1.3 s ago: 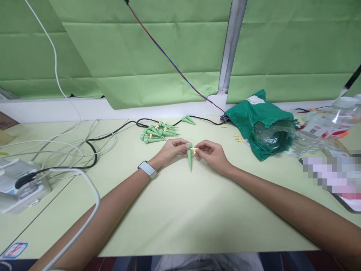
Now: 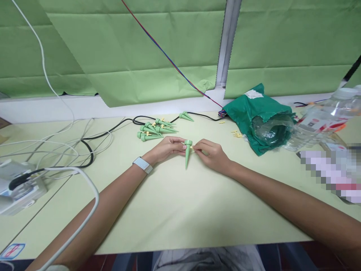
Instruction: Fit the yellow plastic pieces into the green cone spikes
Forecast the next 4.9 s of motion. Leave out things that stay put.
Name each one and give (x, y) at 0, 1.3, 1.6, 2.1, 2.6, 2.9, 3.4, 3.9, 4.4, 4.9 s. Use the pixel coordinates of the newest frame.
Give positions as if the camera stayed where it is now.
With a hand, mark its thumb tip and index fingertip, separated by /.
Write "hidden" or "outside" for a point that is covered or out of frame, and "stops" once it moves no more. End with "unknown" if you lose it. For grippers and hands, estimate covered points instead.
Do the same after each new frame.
yellow plastic pin: hidden (235, 135) (235, 135) (235, 135) (235, 133) (204, 152) (200, 146) (199, 147) stops
left hand: (187, 147)/(191, 143) (189, 149)/(190, 145) (188, 147)/(190, 143) (184, 142)/(184, 136) (184, 142)/(184, 136) (184, 141)/(184, 136) (190, 144)/(189, 140) (193, 148)/(193, 144) (196, 150)/(197, 143) (195, 149)/(197, 141)
right hand: (198, 151)/(192, 152) (190, 149)/(195, 150) (192, 148)/(194, 148) (243, 136)/(240, 136) (240, 139)/(238, 138) (209, 154)/(208, 153) (200, 147)/(202, 146) (199, 149)/(200, 149) (200, 147)/(200, 148) (202, 145)/(203, 153)

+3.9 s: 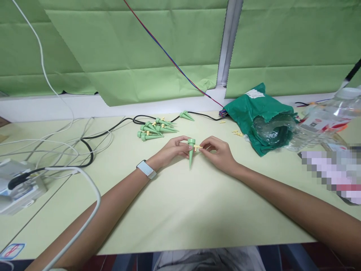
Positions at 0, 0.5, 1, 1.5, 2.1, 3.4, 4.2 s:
left hand: (194, 148)/(194, 143) (197, 149)/(198, 143) (196, 149)/(198, 141) (196, 149)/(198, 141) (195, 149)/(198, 142) (200, 154)/(200, 144) (198, 154)/(199, 136)
right hand: (200, 149)/(201, 149) (201, 147)/(200, 148) (203, 145)/(203, 153) (202, 147)/(202, 151) (201, 148)/(204, 155) (201, 153)/(203, 157) (201, 153)/(201, 156)

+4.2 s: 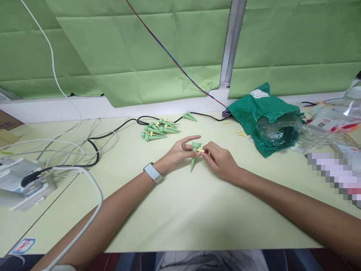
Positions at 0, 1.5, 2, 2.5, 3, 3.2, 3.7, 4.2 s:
green cone spike: (195, 155) (196, 155) (196, 154) (196, 155) (198, 148) (199, 147) (198, 152) (181, 142)
yellow plastic valve piece: (199, 151) (200, 150) (201, 150) (201, 151) (204, 151) (204, 150) (203, 148) (180, 137)
yellow plastic pin: (202, 151) (202, 150) (202, 150) (204, 151) (206, 152) (206, 151) (204, 148) (180, 135)
left hand: (201, 155)/(202, 137) (203, 154)/(200, 140) (203, 153)/(199, 138) (204, 154)/(200, 138) (206, 152)/(202, 140) (204, 151)/(201, 140) (200, 146)/(200, 136) (178, 141)/(175, 141)
right hand: (204, 154)/(204, 156) (203, 148)/(207, 157) (203, 149)/(205, 157) (204, 151)/(211, 159) (207, 149)/(213, 155) (206, 149)/(211, 155) (205, 147)/(206, 153) (204, 150)/(203, 152)

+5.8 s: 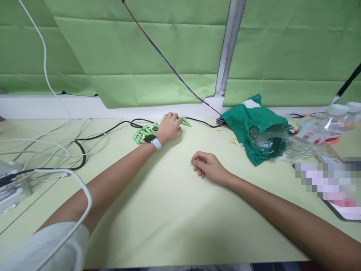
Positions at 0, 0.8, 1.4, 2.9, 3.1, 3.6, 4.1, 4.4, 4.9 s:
green cone spike: (186, 123) (185, 125) (194, 146) (191, 169) (191, 170) (191, 170) (192, 173) stops
yellow plastic valve piece: (149, 144) (160, 149) stops
yellow plastic valve piece: (219, 130) (219, 130) (220, 129) (197, 161) (197, 162) (197, 164) (195, 170) stops
left hand: (179, 127)/(181, 122) (179, 125)/(182, 121) (187, 151)/(191, 148) (191, 162)/(197, 153) (191, 162)/(196, 153) (190, 163)/(194, 156) (191, 166)/(193, 157) (191, 168)/(193, 158) (192, 169)/(193, 159)
right hand: (195, 163)/(193, 165) (195, 163)/(193, 163) (223, 130)/(220, 129) (198, 161)/(199, 160) (199, 163)/(199, 160) (199, 165)/(199, 163) (198, 167)/(198, 166) stops

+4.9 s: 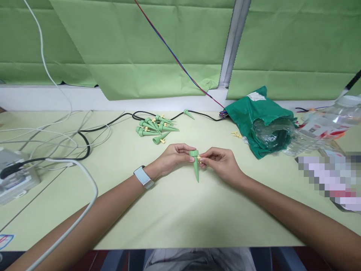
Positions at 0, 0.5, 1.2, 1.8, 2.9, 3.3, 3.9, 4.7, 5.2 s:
green cone spike: (196, 163) (196, 164) (195, 158) (188, 155) (190, 159) (191, 163) stops
yellow plastic valve piece: (199, 159) (199, 159) (197, 152) (192, 150) (195, 154) (197, 158) stops
yellow plastic pin: (235, 134) (235, 134) (235, 134) (235, 133) (203, 156) (201, 160) stops
left hand: (195, 160)/(196, 151) (196, 160)/(196, 151) (193, 154)/(194, 146) (192, 154)/(193, 143) (197, 157)/(196, 151) (199, 161)/(198, 154) stops
right hand: (200, 160)/(200, 160) (199, 161)/(200, 160) (234, 135)/(229, 135) (239, 138)/(236, 137) (209, 158)/(205, 159) (206, 161)/(201, 161) (205, 160)/(202, 157) (204, 160)/(204, 165) (201, 163)/(204, 165)

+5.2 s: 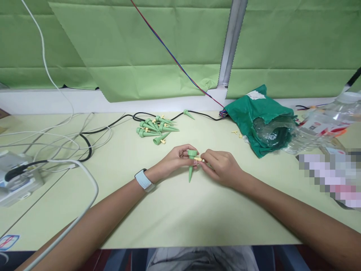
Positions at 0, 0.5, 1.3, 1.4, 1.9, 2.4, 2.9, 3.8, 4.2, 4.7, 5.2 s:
green cone spike: (191, 163) (192, 163) (192, 162) (192, 162) (192, 164) (192, 163) (192, 162) (193, 165) (190, 167) (192, 165) (190, 152)
yellow plastic valve piece: (197, 160) (198, 158) (198, 159) (198, 158) (197, 159) (198, 159) (199, 158) (198, 161) (196, 164) (198, 162) (189, 144)
yellow plastic pin: (201, 160) (202, 158) (201, 159) (201, 159) (200, 159) (201, 159) (201, 158) (200, 161) (198, 165) (201, 162) (192, 141)
left hand: (199, 162)/(200, 155) (200, 162)/(201, 150) (199, 162)/(200, 149) (199, 162)/(200, 149) (199, 163)/(203, 149) (200, 163)/(204, 148) (200, 162)/(203, 147) (201, 164)/(202, 151) (199, 169)/(202, 157) (201, 166)/(203, 157) (184, 143)/(185, 139)
right hand: (201, 163)/(204, 164) (203, 161)/(206, 163) (202, 160)/(205, 164) (201, 161)/(204, 164) (202, 162)/(206, 167) (201, 160)/(204, 164) (202, 161)/(204, 166) (201, 160)/(207, 169) (201, 167)/(204, 170) (201, 164)/(209, 172) (204, 157)/(205, 165)

